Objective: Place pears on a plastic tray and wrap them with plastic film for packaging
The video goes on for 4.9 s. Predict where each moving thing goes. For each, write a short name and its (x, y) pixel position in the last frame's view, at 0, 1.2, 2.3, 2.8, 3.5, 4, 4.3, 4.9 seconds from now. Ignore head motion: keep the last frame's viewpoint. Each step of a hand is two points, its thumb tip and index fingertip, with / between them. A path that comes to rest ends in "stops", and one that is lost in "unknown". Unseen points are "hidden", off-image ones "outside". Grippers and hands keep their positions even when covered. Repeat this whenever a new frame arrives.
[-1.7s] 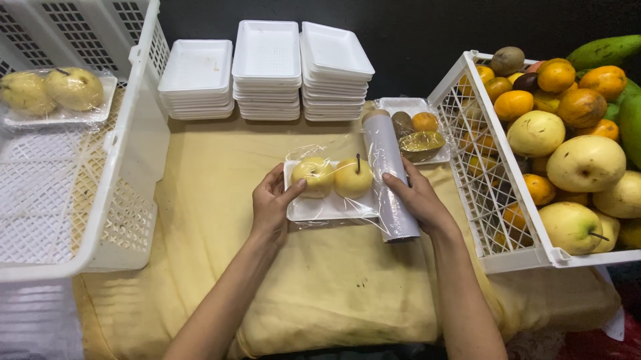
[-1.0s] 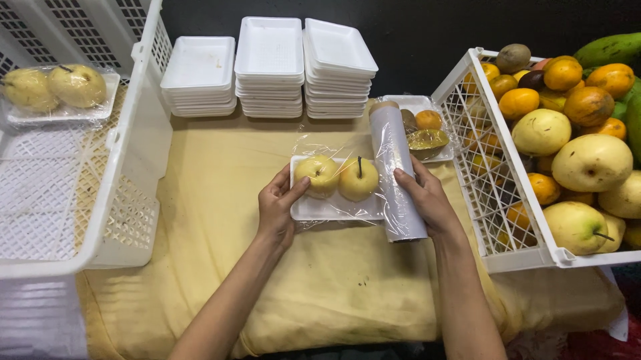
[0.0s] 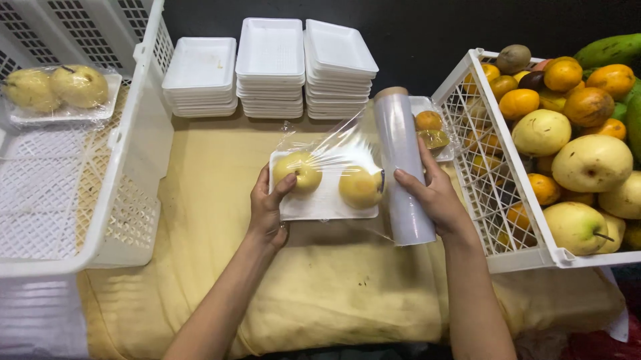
roll of plastic film: (404, 166) (402, 160) (333, 185) stops
left hand: (296, 175)/(282, 154) (274, 170)/(276, 158) (293, 173)/(295, 160) (294, 173)/(301, 163) (261, 186)/(270, 173) (367, 247)/(332, 232) (355, 236)/(333, 225) (349, 227)/(344, 227)
right hand: (398, 170)/(417, 134) (401, 158)/(411, 123) (414, 145)/(359, 148) (357, 166)/(360, 147) (366, 161)/(364, 155) (372, 167)/(367, 159) (370, 166)/(367, 162) (373, 166)/(370, 163)

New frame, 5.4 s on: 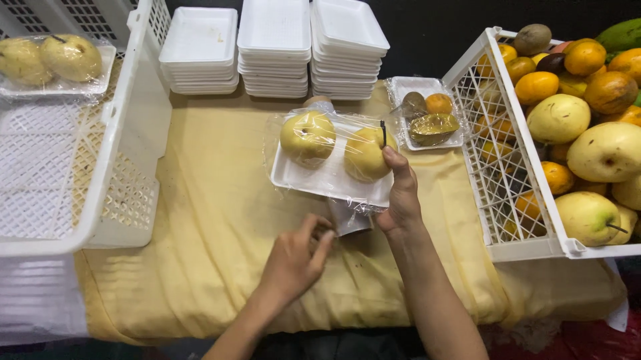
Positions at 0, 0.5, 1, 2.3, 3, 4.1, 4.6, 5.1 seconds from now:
white foam tray with two yellow pears: (335, 158) (316, 159) (346, 154) (329, 177) (317, 189) (318, 193) stops
roll of plastic film: (337, 167) (329, 173) (300, 155) (259, 132) (258, 137) (269, 139) (276, 135) (295, 135)
left hand: (332, 236)/(330, 228) (329, 191)/(317, 191) (302, 169)/(290, 159) (246, 153)/(253, 160) (241, 151)/(250, 156) (254, 144)/(279, 151) (269, 157)/(282, 146) (277, 173)/(282, 142)
right hand: (385, 151)/(377, 143) (376, 152)/(352, 140) (411, 143)/(388, 130) (356, 158)/(369, 150) (318, 132)/(320, 131) (256, 121)/(280, 125) (256, 118)/(282, 122) (269, 110)/(292, 122)

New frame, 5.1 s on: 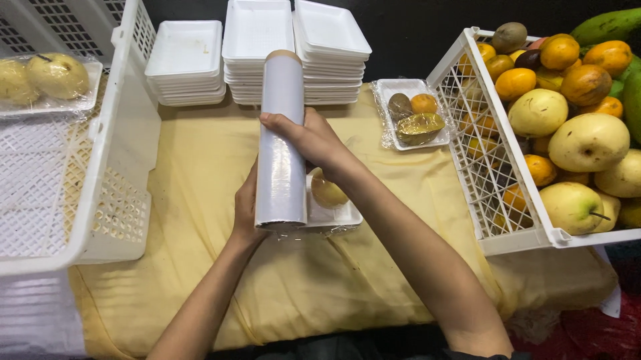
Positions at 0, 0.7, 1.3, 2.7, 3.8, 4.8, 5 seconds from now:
white foam tray with two yellow pears: (312, 196) (316, 195) (316, 195) (310, 187) (286, 183) (281, 180) (281, 180)
roll of plastic film: (281, 140) (342, 139) (368, 141) (375, 159) (344, 153) (388, 151) (395, 157)
left hand: (267, 178)/(270, 147) (272, 178)/(286, 151) (279, 178)/(291, 152) (270, 170)/(258, 158) (302, 175)/(293, 139) (306, 179)/(299, 143) (305, 180)/(298, 144)
right hand: (254, 117)/(279, 128) (319, 126)/(351, 103) (343, 140)/(359, 121) (360, 148)/(370, 136) (333, 149)/(341, 144) (372, 157)/(387, 138) (380, 143)/(399, 126)

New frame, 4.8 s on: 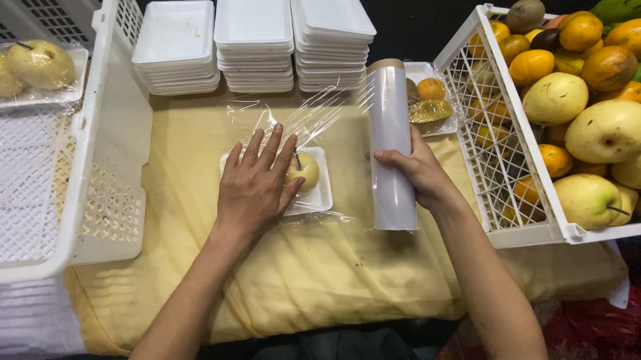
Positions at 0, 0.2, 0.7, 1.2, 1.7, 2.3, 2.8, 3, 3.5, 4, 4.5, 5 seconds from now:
roll of plastic film: (391, 146) (398, 152) (402, 159) (396, 162) (395, 161) (394, 162) (396, 162) (396, 161) (395, 162) (387, 164) (393, 163) (396, 164)
left hand: (303, 178)/(295, 138) (302, 178)/(294, 140) (299, 181)/(291, 143) (350, 176)/(361, 151) (348, 166)/(380, 155) (348, 164)/(353, 161) (346, 158)/(359, 147) (355, 153)/(367, 147) (397, 192)/(378, 180) (385, 217)/(380, 208) (367, 279)/(369, 270) (370, 149)/(378, 140)
right hand: (374, 153)/(390, 132) (383, 138)/(403, 118) (393, 147)/(414, 113) (386, 147)/(398, 116) (388, 144)/(399, 116) (386, 147)/(389, 118) (395, 157)/(384, 176) (395, 154)/(387, 163) (386, 153)/(396, 124) (374, 156)/(382, 128) (389, 149)/(393, 124) (392, 152)/(393, 121)

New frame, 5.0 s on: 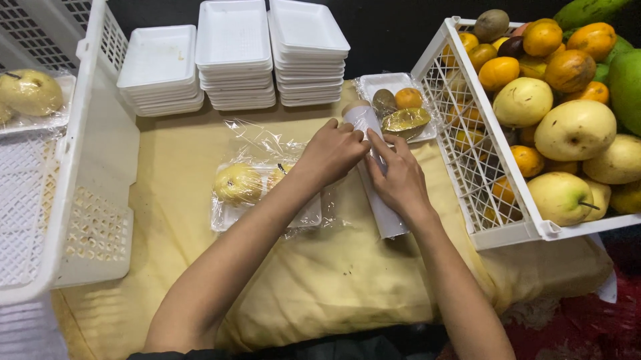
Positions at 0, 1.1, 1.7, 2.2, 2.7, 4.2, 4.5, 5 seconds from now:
left hand: (351, 157)/(358, 149) (344, 112)/(349, 111) (306, 95)/(306, 85) (339, 91)/(327, 80) (322, 137)/(311, 142) (322, 125)/(311, 125) (317, 142)/(312, 137) (319, 149)/(316, 139)
right hand: (369, 159)/(368, 130) (366, 157)/(364, 129) (363, 158)/(362, 132) (377, 160)/(378, 134) (323, 167)/(327, 160) (344, 189)/(348, 174) (323, 201)/(324, 189) (307, 193)/(312, 179)

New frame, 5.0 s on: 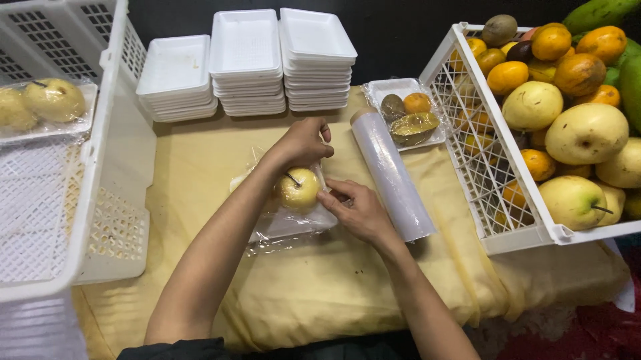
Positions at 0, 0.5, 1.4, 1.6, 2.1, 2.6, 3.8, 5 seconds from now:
white foam tray with two yellow pears: (286, 200) (284, 203) (283, 203) (282, 206) (284, 211) (285, 209) (296, 169) (306, 159)
left hand: (330, 152)/(326, 142) (313, 137)/(303, 143) (275, 160)/(274, 163) (275, 164)/(277, 163) (268, 170)/(266, 178) (272, 162)/(270, 178) (236, 184)/(260, 172) (284, 169)/(286, 174)
right hand: (318, 194)/(322, 181) (305, 226)/(331, 172) (319, 168)/(328, 159) (322, 161)/(318, 171) (327, 169)/(319, 158) (321, 162)/(306, 162) (359, 151)/(339, 154) (365, 157)/(356, 162)

